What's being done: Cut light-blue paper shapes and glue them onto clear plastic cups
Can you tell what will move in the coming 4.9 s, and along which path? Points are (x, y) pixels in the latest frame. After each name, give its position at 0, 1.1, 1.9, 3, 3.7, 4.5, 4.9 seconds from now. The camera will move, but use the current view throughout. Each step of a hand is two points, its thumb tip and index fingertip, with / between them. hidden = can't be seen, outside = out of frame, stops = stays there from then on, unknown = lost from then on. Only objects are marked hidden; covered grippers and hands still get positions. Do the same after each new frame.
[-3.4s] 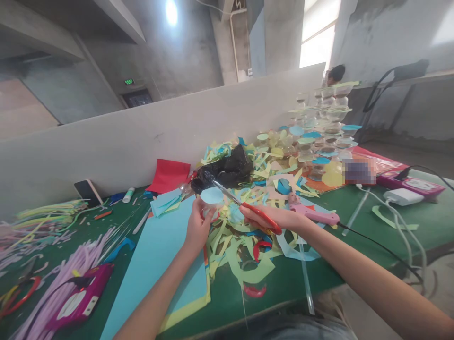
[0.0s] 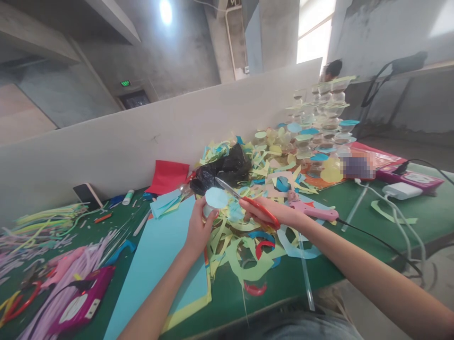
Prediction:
clear plastic cup with light-blue paper top: (215, 201) (205, 203) (208, 206) (213, 208) (209, 206) (215, 208) (214, 209)
left hand: (215, 208)/(210, 197) (208, 204)/(207, 200) (204, 202)/(214, 202) (209, 204)/(216, 205) (205, 204)/(212, 203) (211, 205)/(220, 205) (213, 206)/(219, 203)
right hand: (238, 206)/(262, 219) (237, 212)/(253, 215) (238, 211)/(253, 206) stops

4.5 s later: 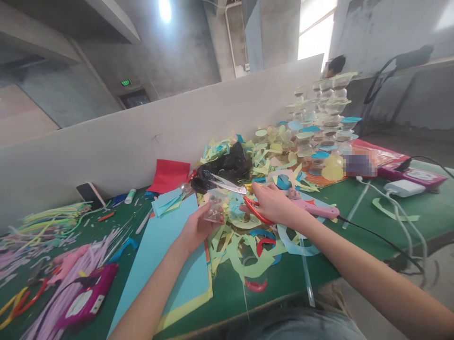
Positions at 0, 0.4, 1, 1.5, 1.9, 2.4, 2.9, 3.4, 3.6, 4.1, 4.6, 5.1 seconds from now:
left hand: (211, 203)/(220, 203) (213, 204)/(219, 201) (215, 206)/(222, 203) (214, 204)/(218, 202) (214, 205)/(217, 202) (215, 206)/(217, 200) (217, 207)/(218, 202) (219, 207)/(216, 197) (215, 205)/(211, 197) (216, 206)/(216, 197) (216, 206)/(213, 197) (220, 208)/(212, 195)

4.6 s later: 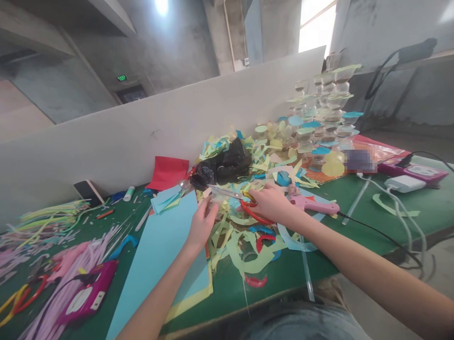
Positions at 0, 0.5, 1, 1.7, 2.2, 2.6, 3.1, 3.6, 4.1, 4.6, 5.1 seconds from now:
left hand: (216, 203)/(213, 194) (220, 205)/(212, 192) (219, 207)/(213, 194) (222, 207)/(215, 194) (219, 206)/(209, 190) (220, 208)/(211, 191) (220, 207)/(213, 192) (219, 206)/(210, 193) (221, 209)/(213, 195) (222, 210)/(216, 195) (214, 207)/(214, 197)

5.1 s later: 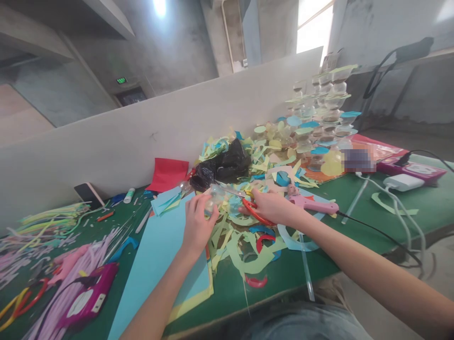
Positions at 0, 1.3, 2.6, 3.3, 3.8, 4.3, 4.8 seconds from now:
clear plastic cup with light-blue paper top: (214, 201) (212, 202) (215, 202) (216, 205) (216, 208) (208, 199) (226, 207)
left hand: (214, 207)/(214, 198) (214, 207)/(213, 201) (217, 209)/(218, 201) (219, 211)/(220, 204) (220, 210)/(220, 205) (206, 200)/(207, 201) (222, 205)/(225, 207)
right hand: (241, 210)/(256, 205) (238, 211)/(254, 206) (241, 208)/(257, 204) (238, 208)/(254, 207) (241, 201)/(258, 204) (248, 194)/(249, 189) (238, 195)/(231, 193)

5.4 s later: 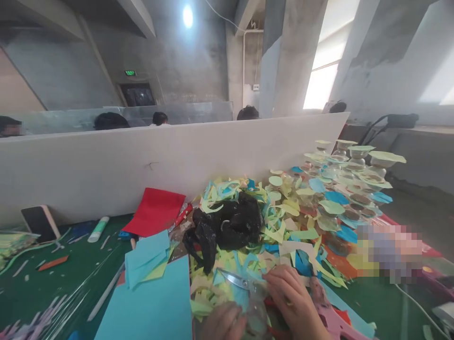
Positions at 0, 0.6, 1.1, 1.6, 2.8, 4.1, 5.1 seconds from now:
clear plastic cup with light-blue paper top: (254, 308) (325, 202) (299, 191) (293, 205) stops
small light-blue paper square: (148, 254) (148, 254) (148, 254) (148, 254) (149, 256) (247, 275) (247, 280)
right hand: (272, 291)/(265, 288) (316, 206)/(308, 203) (293, 196)/(297, 187) (311, 241)/(304, 228) (339, 334)/(329, 320) (250, 312)/(243, 262) (254, 319)/(250, 266)

